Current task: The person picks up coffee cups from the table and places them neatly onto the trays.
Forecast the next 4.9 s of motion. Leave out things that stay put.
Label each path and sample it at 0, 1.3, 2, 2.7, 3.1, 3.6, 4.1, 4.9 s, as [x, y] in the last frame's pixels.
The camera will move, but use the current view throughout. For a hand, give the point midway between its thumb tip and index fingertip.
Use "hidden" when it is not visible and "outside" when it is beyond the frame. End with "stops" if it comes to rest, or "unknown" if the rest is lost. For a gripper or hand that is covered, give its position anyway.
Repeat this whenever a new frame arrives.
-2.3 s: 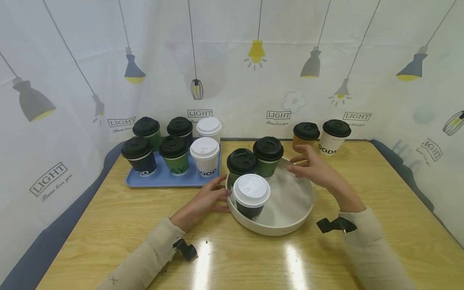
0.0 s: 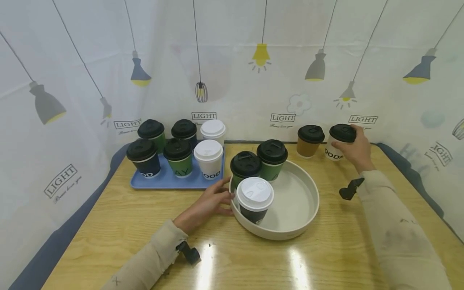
white coffee cup with black lid: [339, 143] [340, 158] [333, 160] [328, 154] [318, 155] [308, 162] [303, 169] [300, 174]
right hand: [339, 133] [340, 149] [331, 152] [326, 148] [316, 149] [306, 156] [302, 161] [299, 168]

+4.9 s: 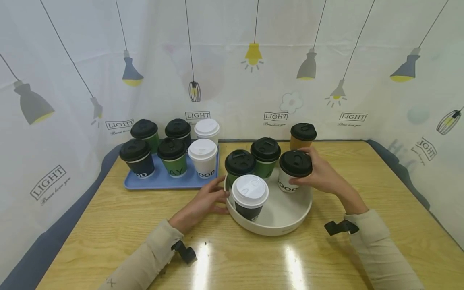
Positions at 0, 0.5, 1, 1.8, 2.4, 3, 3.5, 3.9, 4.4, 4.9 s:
right hand: [292, 165] [292, 165] [292, 165] [291, 165] [291, 165] [298, 162] [313, 163] [314, 157] [314, 149] [312, 136]

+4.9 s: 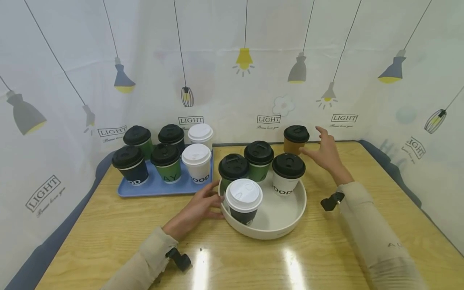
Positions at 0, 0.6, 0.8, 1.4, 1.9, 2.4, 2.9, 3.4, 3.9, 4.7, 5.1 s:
brown coffee cup with black lid: [294, 141] [294, 141] [294, 140] [295, 141] [308, 151] [319, 160] [327, 167] [330, 173] [316, 182] [286, 202] [279, 204]
right hand: [305, 138] [294, 131] [291, 131] [291, 134] [302, 142] [315, 150] [322, 159] [325, 166] [310, 175] [281, 194] [276, 196]

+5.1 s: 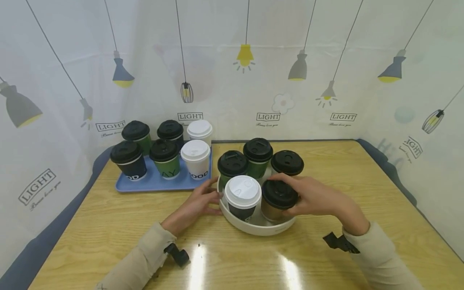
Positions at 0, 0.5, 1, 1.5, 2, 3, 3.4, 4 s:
white coffee cup with black lid: [286, 168] [286, 168] [286, 168] [286, 168] [285, 170] [289, 153] [287, 145] hidden
brown coffee cup with black lid: [278, 201] [277, 199] [276, 198] [276, 198] [277, 198] [280, 178] [278, 167] hidden
round cream tray: [262, 197] [262, 197] [262, 197] [262, 197] [261, 198] [265, 180] [265, 169] hidden
left hand: [222, 184] [222, 183] [221, 184] [222, 187] [221, 190] [230, 175] [232, 166] unknown
right hand: [275, 193] [274, 193] [305, 186] [302, 186] [298, 188] [301, 172] [301, 164] unknown

